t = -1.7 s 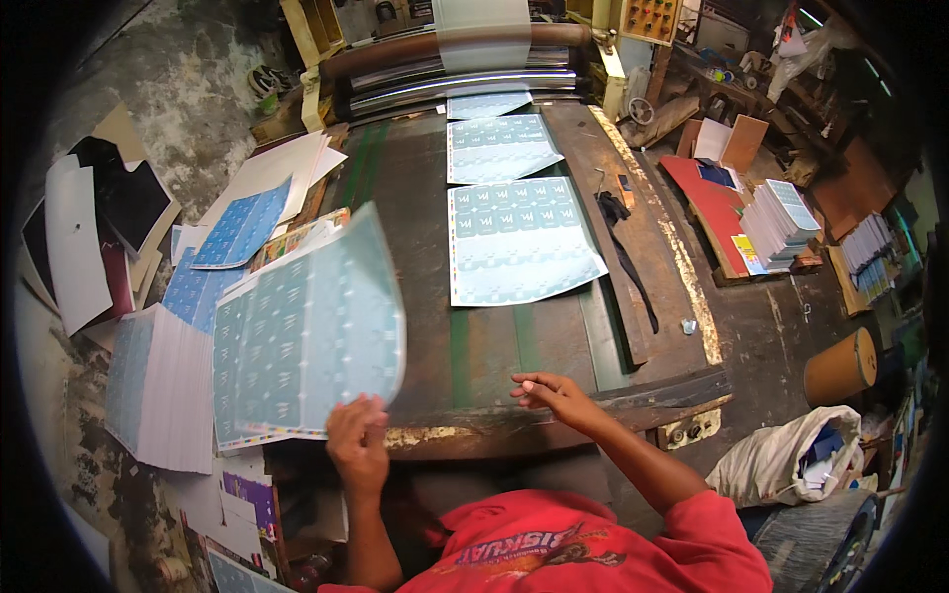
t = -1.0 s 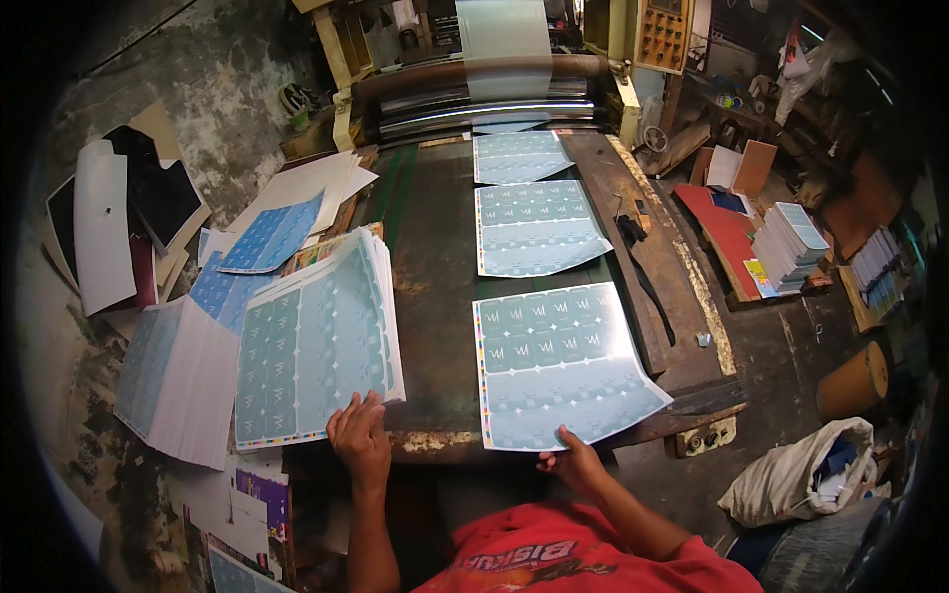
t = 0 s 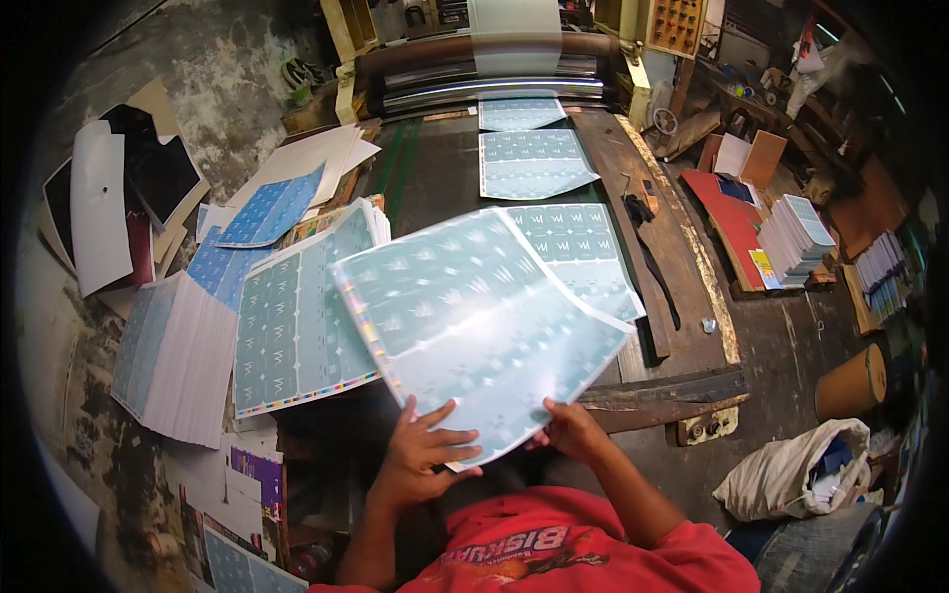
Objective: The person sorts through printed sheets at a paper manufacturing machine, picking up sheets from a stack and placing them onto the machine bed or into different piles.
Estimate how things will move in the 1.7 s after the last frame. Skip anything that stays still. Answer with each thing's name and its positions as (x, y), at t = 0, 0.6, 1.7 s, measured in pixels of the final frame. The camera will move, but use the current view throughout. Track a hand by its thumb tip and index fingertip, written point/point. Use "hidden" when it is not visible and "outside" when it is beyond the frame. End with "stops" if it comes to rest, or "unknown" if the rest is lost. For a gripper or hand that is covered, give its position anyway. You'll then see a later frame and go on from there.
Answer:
teal printed sheet: (482, 329) (571, 390) (558, 282)
teal printed sheet: (301, 319) (301, 319) (327, 301)
left hand: (473, 472)/(472, 449) (372, 382)/(364, 365) (379, 385)/(376, 377)
right hand: (550, 401)/(531, 403) (568, 459)/(549, 464) (559, 358)/(550, 358)

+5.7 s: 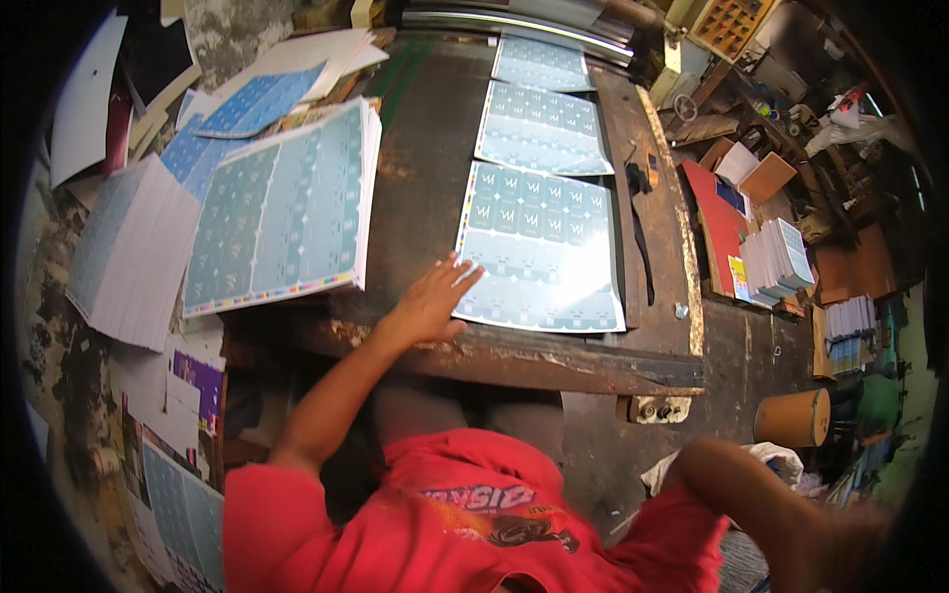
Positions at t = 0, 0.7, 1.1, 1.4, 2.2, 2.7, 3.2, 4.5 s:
teal printed sheet: (537, 245) (564, 149) stops
teal printed sheet: (279, 211) (280, 208) (465, 226) (534, 295) (556, 45) stops
teal printed sheet: hidden hidden (285, 203) (285, 203) (285, 203) (285, 203) (285, 203) (551, 219)
left hand: (459, 325)/(474, 270) (320, 272)/(323, 257) (420, 370)/(419, 346) (373, 316)/(336, 251) (476, 372)/(501, 374) (468, 363)/(481, 381) (372, 317)/(338, 261) (294, 269)/(307, 260)

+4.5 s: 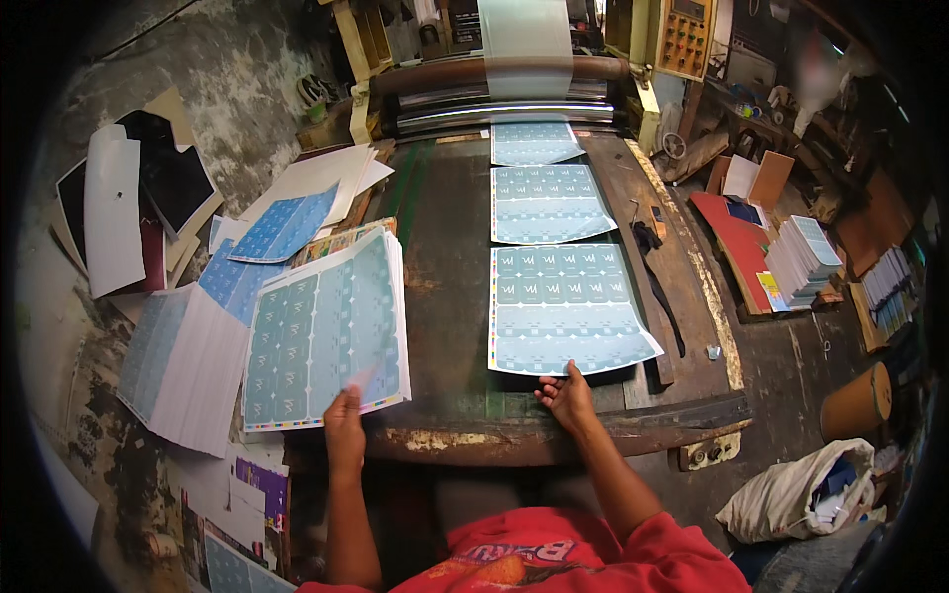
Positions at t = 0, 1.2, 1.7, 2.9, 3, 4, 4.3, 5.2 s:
teal printed sheet: (566, 308) (533, 139) stops
teal printed sheet: (323, 338) (567, 375) (549, 189) stops
teal printed sheet: hidden (324, 339) (324, 339) (324, 339) (324, 346) (567, 322) (567, 307) (546, 245)
teal printed sheet: hidden hidden hidden hidden hidden (323, 337) (326, 334) (570, 408)
left hand: (345, 389)/(355, 379) outside (521, 508)/(511, 533) (423, 433)/(382, 385) (397, 417)/(386, 393) (387, 408)/(379, 390) (374, 403)/(369, 392) (407, 545)/(398, 541)
right hand: (573, 360)/(549, 369) (574, 454)/(554, 458) (532, 494)/(526, 518) (554, 426)/(541, 445) (551, 420)/(539, 435) (571, 379)/(549, 392) (568, 372)/(552, 375) (573, 479)/(550, 484)

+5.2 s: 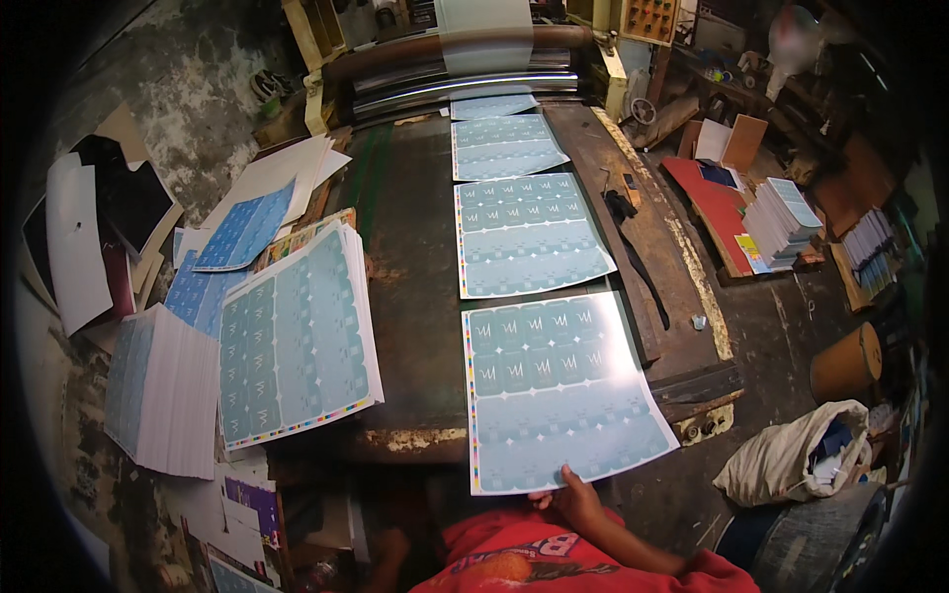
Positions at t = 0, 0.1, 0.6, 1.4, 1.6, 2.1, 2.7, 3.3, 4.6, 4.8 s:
teal printed sheet: (556, 393) (560, 378) (539, 337) (539, 337) (543, 267) (463, 136) stops
teal printed sheet: (294, 341) (294, 341) (294, 341) (294, 341) (299, 337) (447, 322) (548, 342) (462, 190) stops
teal printed sheet: hidden hidden hidden hidden hidden (285, 345) (285, 345) (436, 329) (513, 369) (504, 265)
teal printed sheet: hidden hidden hidden hidden hidden hidden hidden (273, 343) (284, 360) (291, 360)
left hand: (407, 539)/(398, 536) (409, 511)/(404, 509) (548, 485)/(549, 473) (395, 421)/(353, 376) (355, 403)/(350, 384) (431, 453)/(440, 426) (370, 411)/(356, 389) (431, 471)/(454, 454) (367, 394)/(361, 382) (393, 412)/(389, 401)
right hand: (565, 465)/(542, 472) (568, 452)/(545, 458) (498, 501)/(508, 463) (404, 367)/(396, 325) (524, 285)/(535, 270) (535, 390)/(523, 404) (571, 427)/(559, 434) (546, 405)/(532, 392) (595, 420)/(577, 418) (597, 415)/(586, 405)

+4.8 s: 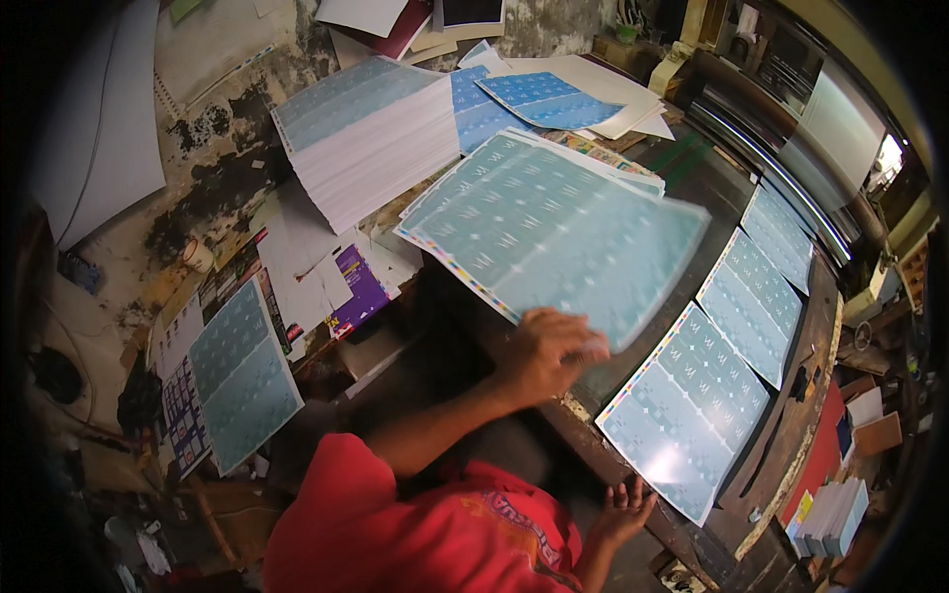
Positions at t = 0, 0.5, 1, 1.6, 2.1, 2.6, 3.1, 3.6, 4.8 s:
teal printed sheet: (549, 237) (662, 423) (671, 457) (699, 446) (856, 270) stops
stack of teal printed sheets: (526, 215) (526, 215) (518, 216) (522, 213) (535, 230) (526, 225) (531, 255) (531, 214) (605, 225)
left hand: (597, 361)/(599, 349) (482, 255)/(459, 228) (394, 213)/(382, 207) (400, 207)/(391, 212) (419, 178)/(422, 195) (452, 131)/(475, 154) (492, 150)/(479, 162) (431, 143)/(413, 161) (591, 394)/(601, 376)
right hand: (659, 498)/(655, 483) (646, 500)/(636, 495) (598, 534)/(583, 529) (624, 518)/(610, 509) (671, 458)/(667, 443) (565, 214)/(568, 201) (555, 212)/(556, 203) (556, 202)/(555, 191) (672, 373)/(646, 371)

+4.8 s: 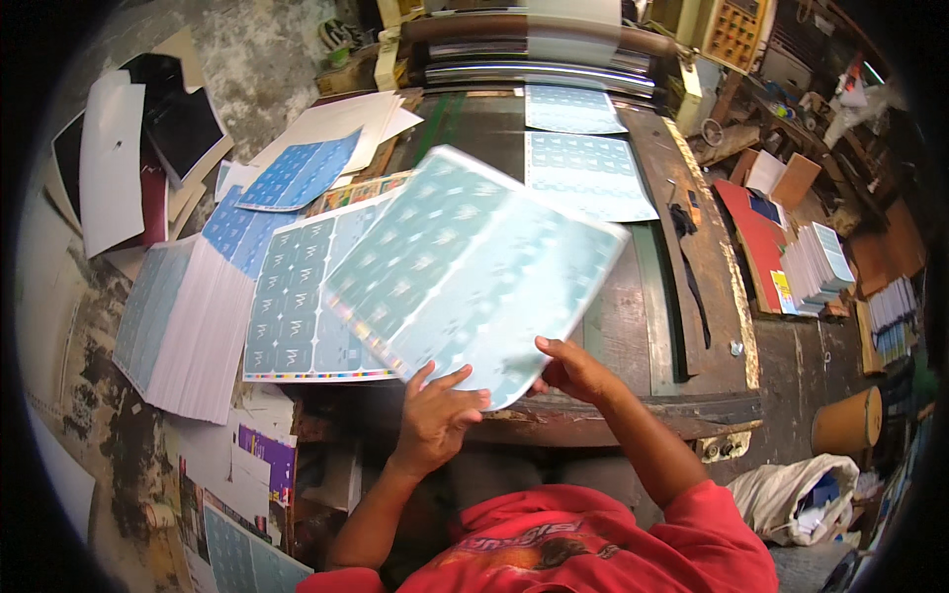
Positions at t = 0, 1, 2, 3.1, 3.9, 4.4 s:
teal printed sheet: (474, 274) (604, 224) (605, 114) stops
teal printed sheet: hidden (343, 285) (614, 306) (626, 183) stops
teal printed sheet: hidden hidden (342, 290) (611, 382) (637, 243) (637, 243)
teal printed sheet: hidden hidden hidden (347, 290) (429, 292) (581, 366)
left hand: (475, 415)/(475, 392) (398, 373)/(396, 356) (417, 379)/(407, 356) (410, 379)/(402, 359) (449, 401)/(450, 397) (447, 386)/(420, 368)
right hand: (540, 334)/(521, 347) (591, 262)/(570, 271) (585, 365)/(565, 373) (590, 455)/(575, 459) (617, 411)/(609, 400) (595, 436)/(584, 436)

